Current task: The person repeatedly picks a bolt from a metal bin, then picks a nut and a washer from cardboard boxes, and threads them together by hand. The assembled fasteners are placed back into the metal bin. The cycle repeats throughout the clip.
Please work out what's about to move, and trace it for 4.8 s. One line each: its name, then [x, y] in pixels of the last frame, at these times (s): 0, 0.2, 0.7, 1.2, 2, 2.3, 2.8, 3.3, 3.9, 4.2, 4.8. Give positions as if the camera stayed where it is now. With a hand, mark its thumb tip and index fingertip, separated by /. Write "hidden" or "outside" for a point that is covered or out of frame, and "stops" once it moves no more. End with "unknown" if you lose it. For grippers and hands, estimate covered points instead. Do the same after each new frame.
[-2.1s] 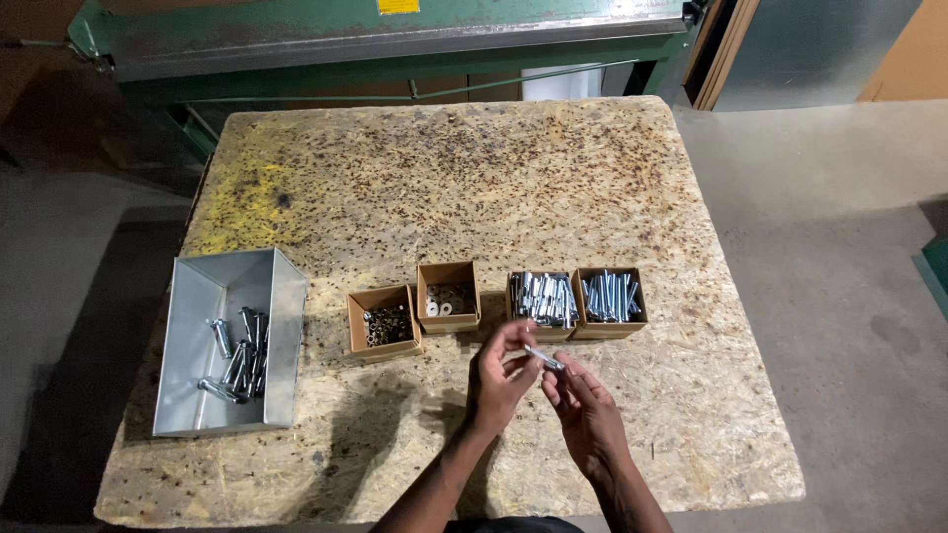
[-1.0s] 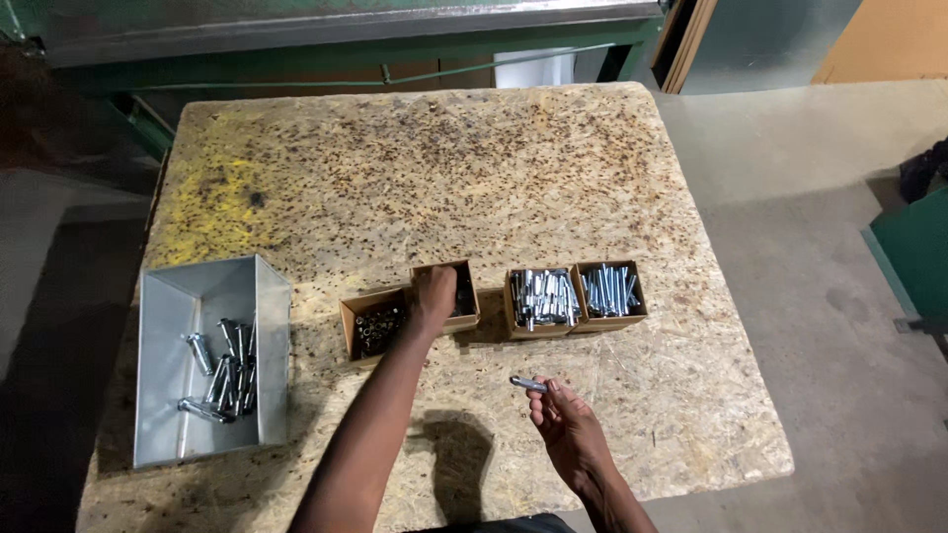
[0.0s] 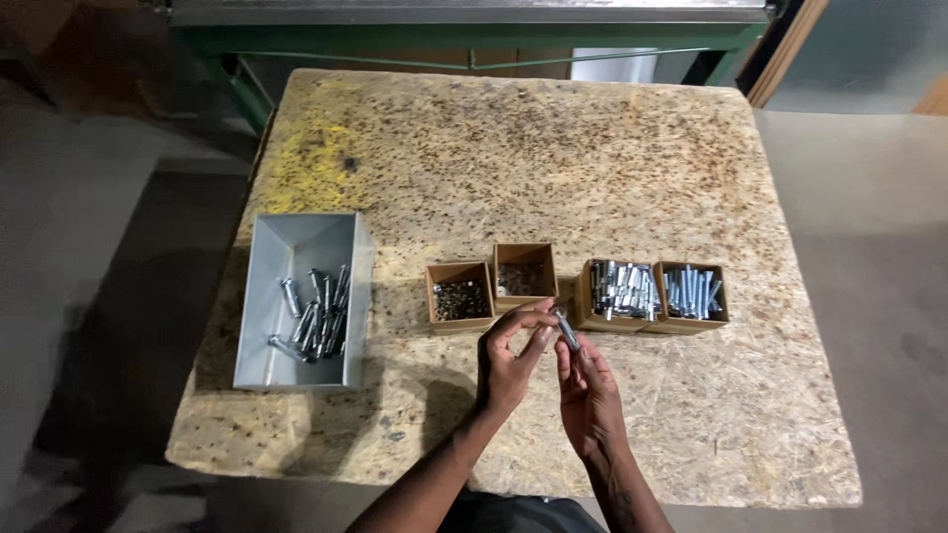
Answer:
steel bolt with sleeve: [567, 332] [561, 340] [560, 373] [560, 388] [563, 392] [560, 387] [546, 381] [543, 384] [532, 379] [525, 377] [512, 373]
flat steel washer: [558, 314] [555, 329] [560, 361] [560, 374] [559, 379] [554, 374] [537, 371] [530, 372] [522, 373] [513, 370] hidden
small steel nut: hidden hidden hidden hidden hidden [527, 346] [529, 374] [525, 382] [521, 371] [508, 370] hidden
left hand: [548, 326]/[556, 322] [510, 319]/[515, 309] [465, 294]/[471, 301] [474, 294]/[480, 291] [473, 292]/[474, 290] [522, 352]/[529, 342] [530, 376]/[531, 367] [523, 384]/[532, 377] [505, 373]/[517, 361] [499, 367]/[506, 360] [485, 373]/[490, 359]
right hand: [581, 354]/[579, 338] [569, 358]/[565, 340] [567, 377]/[561, 375] [568, 392]/[562, 382] [574, 401]/[569, 389] [570, 395]/[563, 389] [564, 391]/[554, 379] [564, 385]/[548, 381] [547, 380]/[539, 381] [541, 379]/[530, 377] [532, 373]/[518, 372]

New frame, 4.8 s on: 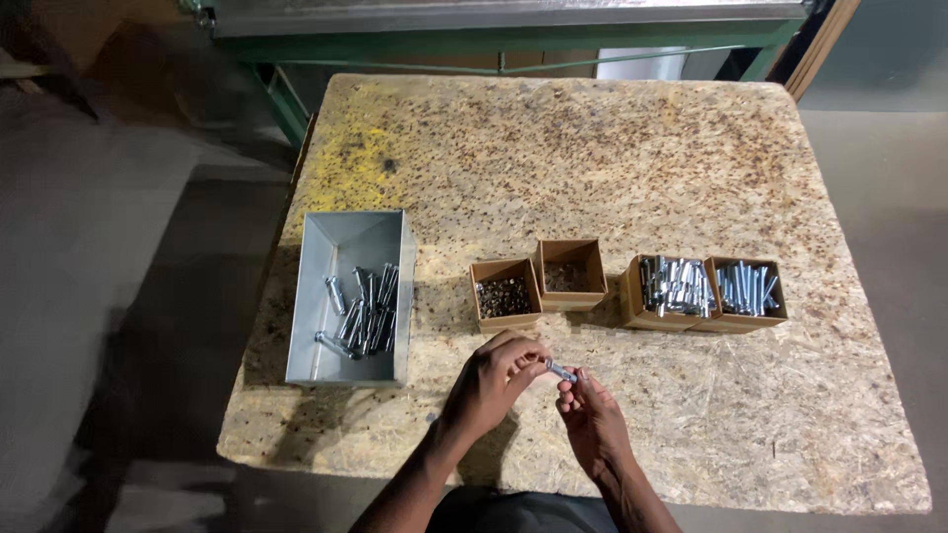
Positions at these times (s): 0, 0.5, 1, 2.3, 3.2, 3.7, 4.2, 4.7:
steel bolt with sleeve: [561, 372] [531, 378] [387, 336] hidden hidden hidden hidden hidden
steel bolt with sleeve: hidden hidden hidden hidden hidden [728, 331] [732, 344] [708, 406]
left hand: [543, 369]/[547, 355] [511, 378]/[516, 369] [373, 325]/[376, 319] [582, 323]/[590, 309] [669, 287]/[698, 260] [734, 306]/[719, 269] [748, 343]/[745, 314] [582, 258]/[584, 261]
right hand: [582, 372]/[567, 371] [551, 373]/[543, 382] [514, 399]/[489, 384] [744, 298]/[746, 301] [736, 306]/[737, 304] [734, 356]/[736, 340] [742, 362]/[732, 338] [714, 401]/[687, 387]

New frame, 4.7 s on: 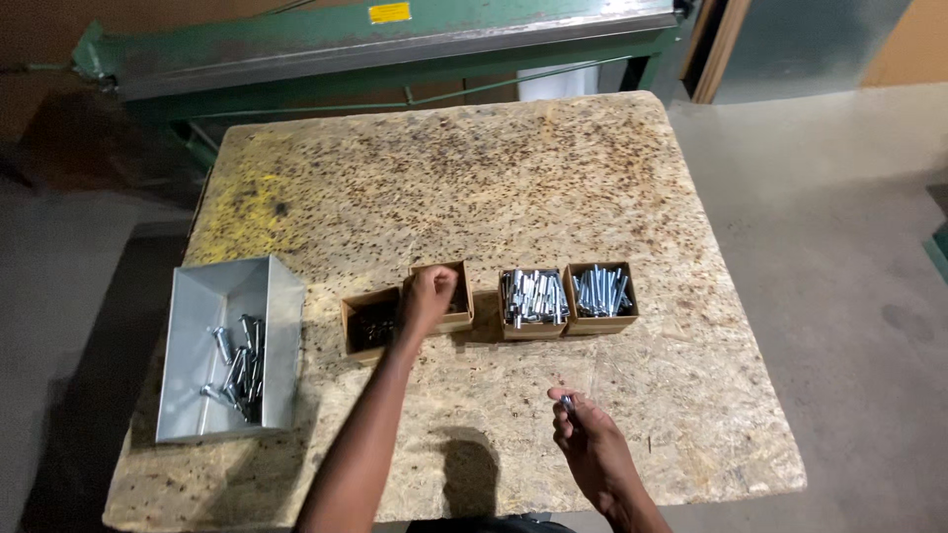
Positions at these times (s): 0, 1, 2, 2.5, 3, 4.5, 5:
steel bolt with sleeve: [569, 409] [568, 416] [490, 369] [480, 384] [478, 398] [444, 388] [435, 388]
flat steel washer: hidden hidden [479, 358] [478, 374] [476, 388] [437, 383] [427, 382]
left hand: [452, 278]/[456, 280] [458, 281]/[448, 289] [462, 365]/[470, 349] [388, 316]/[389, 312] [401, 314]/[405, 326] [408, 382]/[409, 371] [395, 387]/[390, 376]
right hand: [572, 403]/[551, 392] [580, 421]/[566, 425] [496, 377]/[482, 372] [489, 389]/[483, 391] [485, 400]/[481, 403] [453, 393]/[441, 389] [444, 393]/[432, 389]

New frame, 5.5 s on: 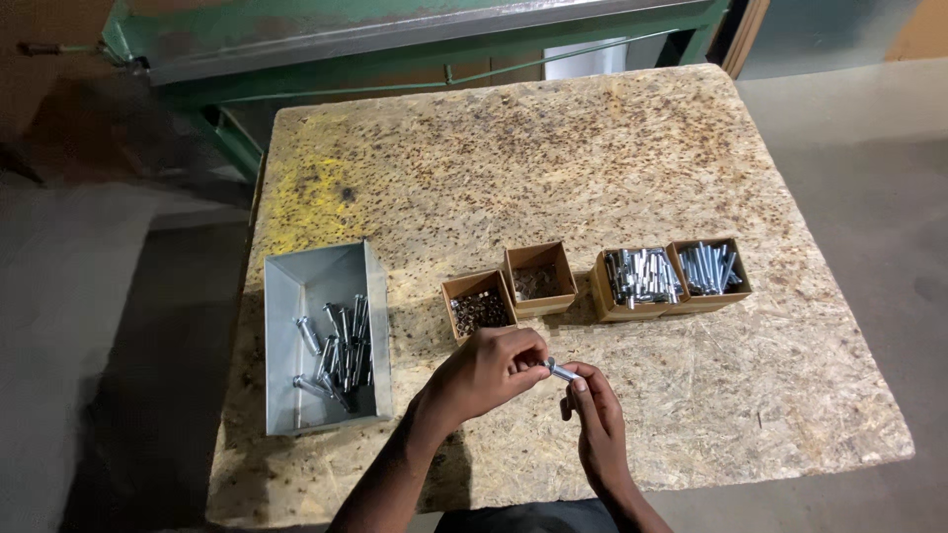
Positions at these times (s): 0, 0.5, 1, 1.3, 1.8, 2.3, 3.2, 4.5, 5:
steel bolt with sleeve: [563, 372] [561, 379] [555, 381] [545, 385] [525, 392] [424, 371] hidden hidden hidden
flat steel washer: [551, 366] [549, 374] [546, 372] [537, 376] [514, 388] hidden hidden hidden hidden
left hand: [544, 377]/[542, 366] [546, 380]/[551, 371] [539, 382]/[549, 358] [530, 383]/[523, 373] [489, 393]/[521, 381] [415, 365]/[424, 349] [363, 332]/[364, 313] [612, 273]/[625, 254] [629, 242]/[617, 235]
right hand: [576, 380]/[557, 372] [577, 384]/[556, 377] [568, 392]/[547, 381] [557, 392]/[538, 384] [539, 392]/[522, 391] [509, 413]/[499, 388] [694, 280]/[703, 285] [691, 354]/[684, 346] [680, 357]/[668, 350]

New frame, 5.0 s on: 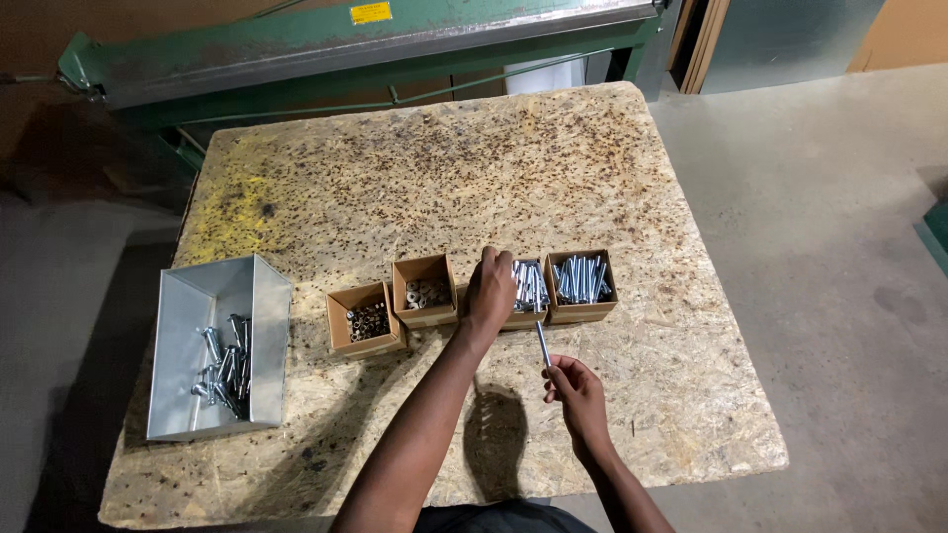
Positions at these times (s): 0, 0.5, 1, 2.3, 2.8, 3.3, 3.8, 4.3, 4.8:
steel bolt with sleeve: [544, 348] [540, 326] [552, 335] [527, 383] [517, 387] [490, 370] [471, 363] [461, 365] [454, 372]
flat steel washer: hidden hidden hidden hidden hidden [448, 306] [432, 340] [425, 346] [433, 356]
left hand: [506, 256]/[506, 250] [526, 282]/[538, 278] [540, 319]/[544, 298] [439, 288]/[441, 295] [437, 280]/[438, 288] [445, 311]/[441, 326] [427, 342]/[438, 331] [417, 341]/[429, 339] [403, 354]/[411, 347]
right hand: [551, 368]/[543, 361] [548, 349]/[541, 349] [561, 349]/[553, 334] [541, 385]/[533, 382] [530, 388]/[520, 387] [504, 388]/[497, 382] [482, 377]/[477, 367] [474, 380]/[470, 368] [459, 387]/[458, 371]

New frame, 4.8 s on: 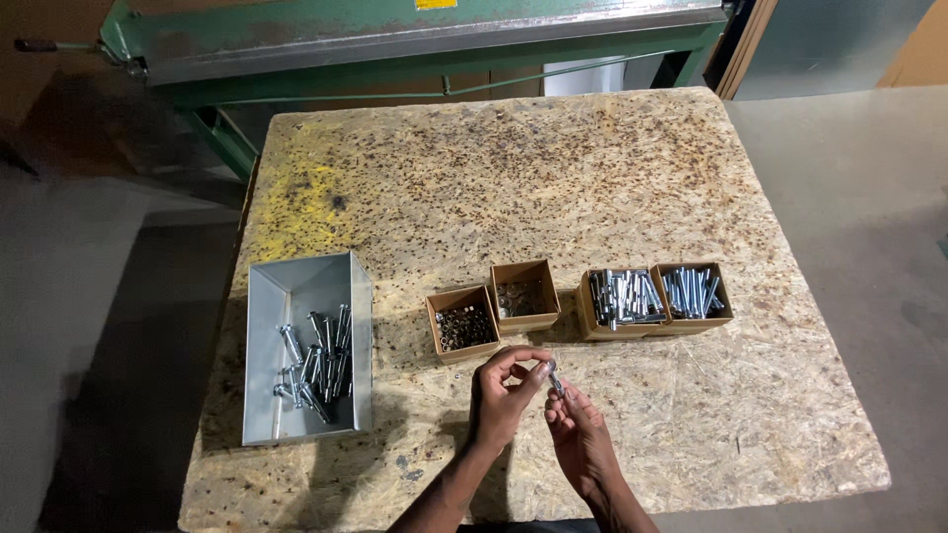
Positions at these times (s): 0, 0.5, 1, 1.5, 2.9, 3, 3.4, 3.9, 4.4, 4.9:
steel bolt with sleeve: [555, 381] [556, 388] [568, 392] [572, 395] [580, 411] [582, 410] [582, 408] stops
flat steel washer: [551, 366] [554, 376] [566, 380] [569, 381] hidden hidden hidden [572, 403] [575, 398] [574, 394]
left hand: [546, 366]/[550, 358] [456, 316]/[459, 320] [465, 320]/[470, 328] [456, 324]/[466, 327] [572, 406]/[572, 399] [574, 406]/[575, 399] [575, 400]/[572, 398] [583, 418]/[594, 400] [584, 405]/[580, 395] [582, 403]/[577, 392]
right hand: [565, 396]/[557, 379] [564, 405]/[556, 394] [574, 411]/[565, 400] [579, 418]/[571, 402] [600, 419]/[586, 408] [601, 417]/[589, 407] stops

